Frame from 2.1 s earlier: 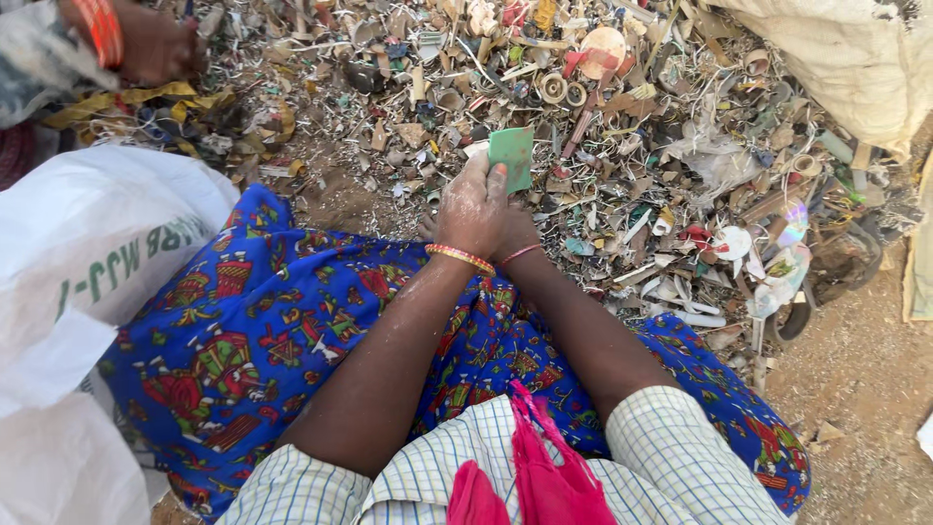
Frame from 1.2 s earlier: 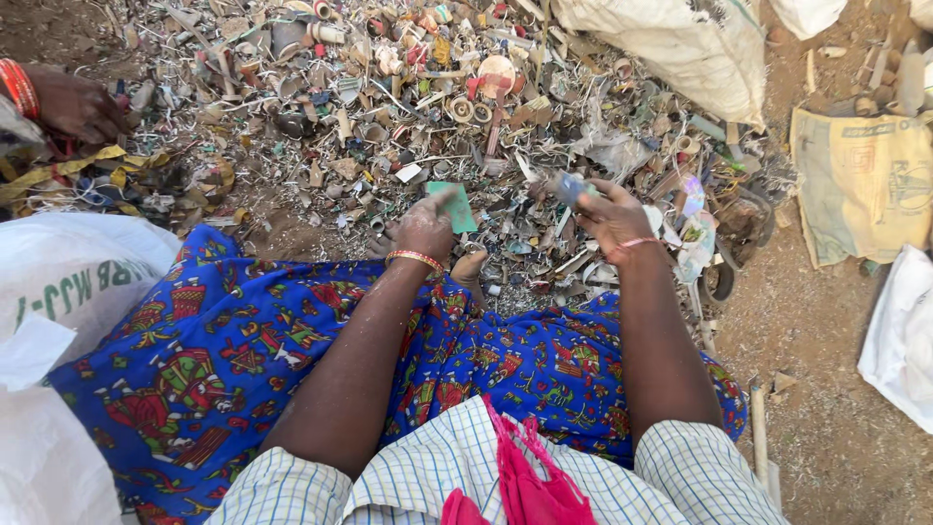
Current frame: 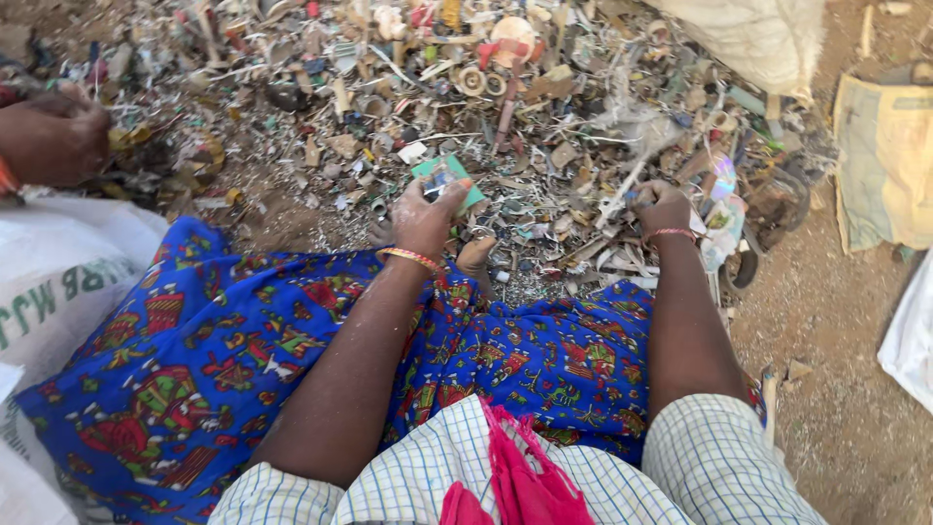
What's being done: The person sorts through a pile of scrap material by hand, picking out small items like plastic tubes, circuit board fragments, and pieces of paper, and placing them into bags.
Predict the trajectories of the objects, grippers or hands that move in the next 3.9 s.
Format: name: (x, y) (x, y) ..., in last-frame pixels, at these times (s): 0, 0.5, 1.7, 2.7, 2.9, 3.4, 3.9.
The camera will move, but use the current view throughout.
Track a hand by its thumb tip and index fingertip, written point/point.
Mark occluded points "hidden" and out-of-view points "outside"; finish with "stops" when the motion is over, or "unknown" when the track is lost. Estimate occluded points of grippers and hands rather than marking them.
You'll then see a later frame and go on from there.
flat green plastic piece: (450, 179) (463, 190) (470, 194) (452, 170) (455, 172) (458, 179) (462, 178)
small shiny blue scrap: (434, 184) (451, 199) (458, 202) (446, 188) (448, 189) (454, 194) (457, 193)
round cream plastic lid: (513, 38) (513, 38) (513, 38) (513, 38) (547, 63) hidden hidden
left hand: (466, 187)/(446, 184) (474, 212)/(457, 202) (482, 215)/(466, 203) (470, 193)/(451, 177) (473, 195)/(452, 177) (477, 201)/(457, 183) (481, 199)/(461, 183)
right hand: (628, 204)/(630, 188) (597, 195)/(605, 175) (550, 207)/(558, 167) (407, 53)/(408, 12) (450, 79)/(460, 43) (555, 182)/(555, 141) (524, 75)/(560, 40)

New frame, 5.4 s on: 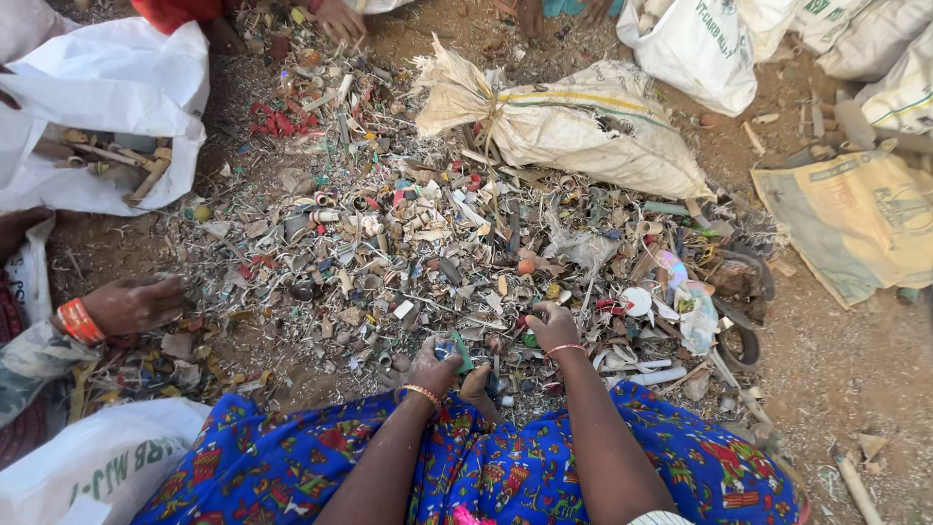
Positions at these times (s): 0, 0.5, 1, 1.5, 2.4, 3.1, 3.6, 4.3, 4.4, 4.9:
short grey pipe fitting: hidden hidden hidden hidden (504, 313) (463, 340) (446, 337) hidden hidden hidden
left hand: (456, 357)/(445, 343) (464, 354)/(452, 341) (459, 335)/(455, 339) (459, 335)/(456, 338) (453, 334)/(444, 330) (441, 320)/(442, 322) (464, 331)/(455, 331) (472, 335)/(456, 333) stops
right hand: (526, 318)/(534, 303) (511, 323)/(522, 288) (513, 315)/(519, 288) (523, 294)/(531, 282) (492, 312)/(490, 307) (468, 353)/(452, 327) (495, 322)/(512, 294) (513, 335)/(516, 311) (512, 339)/(516, 315) (528, 293)/(535, 276)

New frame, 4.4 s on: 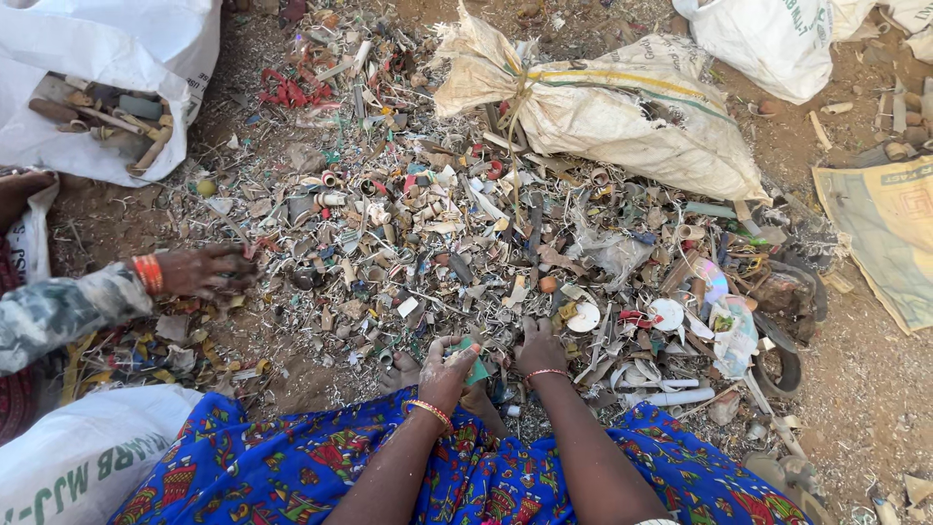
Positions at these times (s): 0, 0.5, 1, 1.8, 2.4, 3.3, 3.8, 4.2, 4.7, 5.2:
flat green plastic piece: (471, 360) (471, 368) (475, 364) (475, 364) (496, 371) (474, 369) (487, 357) (369, 446) outside hidden
round cream plastic lid: (583, 315) (583, 315) (585, 314) (587, 312) (501, 340) (478, 337) (478, 316) (457, 357) outside hidden
left hand: (476, 348)/(460, 342) (474, 352)/(458, 346) (476, 352)/(457, 342) (478, 350)/(460, 341) (490, 362)/(481, 344) (467, 345)/(466, 346) (465, 325)/(476, 329) (455, 360)/(471, 345) outside outside
right hand: (521, 347)/(526, 321) (541, 302)/(549, 282) (553, 312)/(560, 291) (566, 315)/(581, 302) (514, 341)/(509, 328) (508, 283)/(512, 269) (497, 330)/(499, 320) (467, 394)/(485, 355) outside outside

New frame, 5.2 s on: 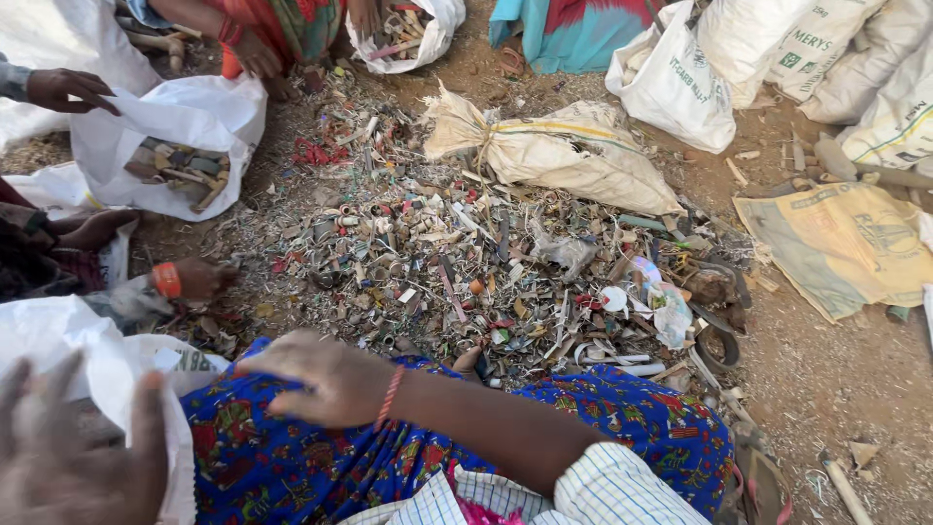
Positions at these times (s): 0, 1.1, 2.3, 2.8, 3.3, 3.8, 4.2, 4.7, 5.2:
beige plastic fragment: hidden hidden hidden hidden hidden (515, 308) (476, 331) (471, 323) (469, 328)
left hand: (202, 365)/(131, 329) (467, 313)/(459, 306) (470, 325)/(461, 316) (471, 324)/(459, 317) (473, 330)/(464, 322) (482, 325)/(471, 318) (467, 321)/(470, 325) (464, 318)/(468, 315) (458, 318)/(464, 318)
right hand: (274, 405)/(246, 365) (525, 250)/(524, 244) (486, 263)/(493, 264) (461, 295)/(462, 288) (539, 293)/(543, 272) (510, 304)/(513, 299) (509, 320)/(514, 301) (483, 314)/(482, 312) (505, 315)/(512, 316)

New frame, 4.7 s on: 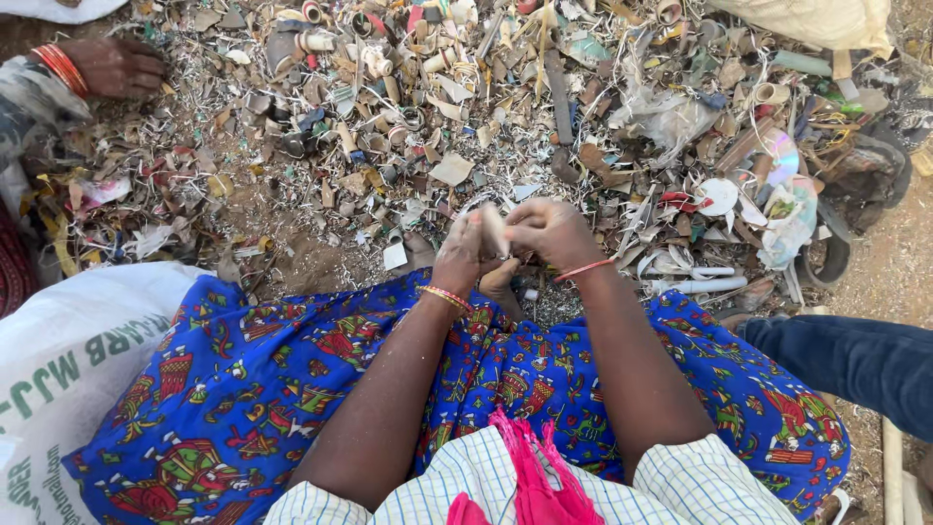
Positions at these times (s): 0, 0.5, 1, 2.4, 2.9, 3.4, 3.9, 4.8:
thin white plastic strip: hidden hidden (487, 224) (480, 232) (474, 205) (477, 231) (483, 207) hidden
short dark pipe piece: (564, 166) (564, 166) (564, 166) (555, 170) (481, 217) hidden hidden outside
left hand: (483, 228)/(488, 218) (475, 227)/(482, 222) (477, 217)/(486, 216) (472, 217)/(467, 213) (458, 207)/(466, 208) (469, 209)/(463, 213) (479, 202)/(466, 200) outside
right hand: (512, 235)/(509, 226) (537, 215)/(545, 213) (496, 226)/(492, 220) (540, 186)/(549, 162) (486, 224)/(475, 204) (542, 144)/(555, 119) (555, 179)/(568, 147) outside

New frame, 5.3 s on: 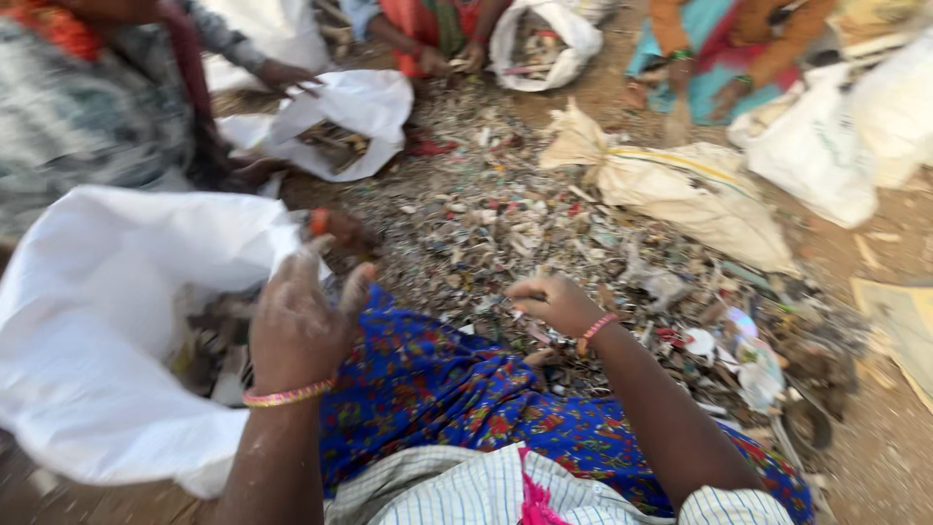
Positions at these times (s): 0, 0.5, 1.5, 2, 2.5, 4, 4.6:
dark stick with blue tip: (557, 308) (674, 338) (640, 378) (644, 373) (630, 371) hidden hidden
left hand: (369, 273)/(327, 243) (578, 307)/(563, 271) (575, 252)/(554, 212) (489, 243)/(467, 206) (543, 246)/(526, 206) (574, 306)/(562, 283) (559, 317)/(547, 317)
right hand: (519, 311)/(511, 296) (682, 345)/(682, 335) (648, 380)/(649, 370) (645, 379)/(646, 368) (631, 376)/(633, 364) (586, 359)/(580, 349) (593, 344)/(592, 336)

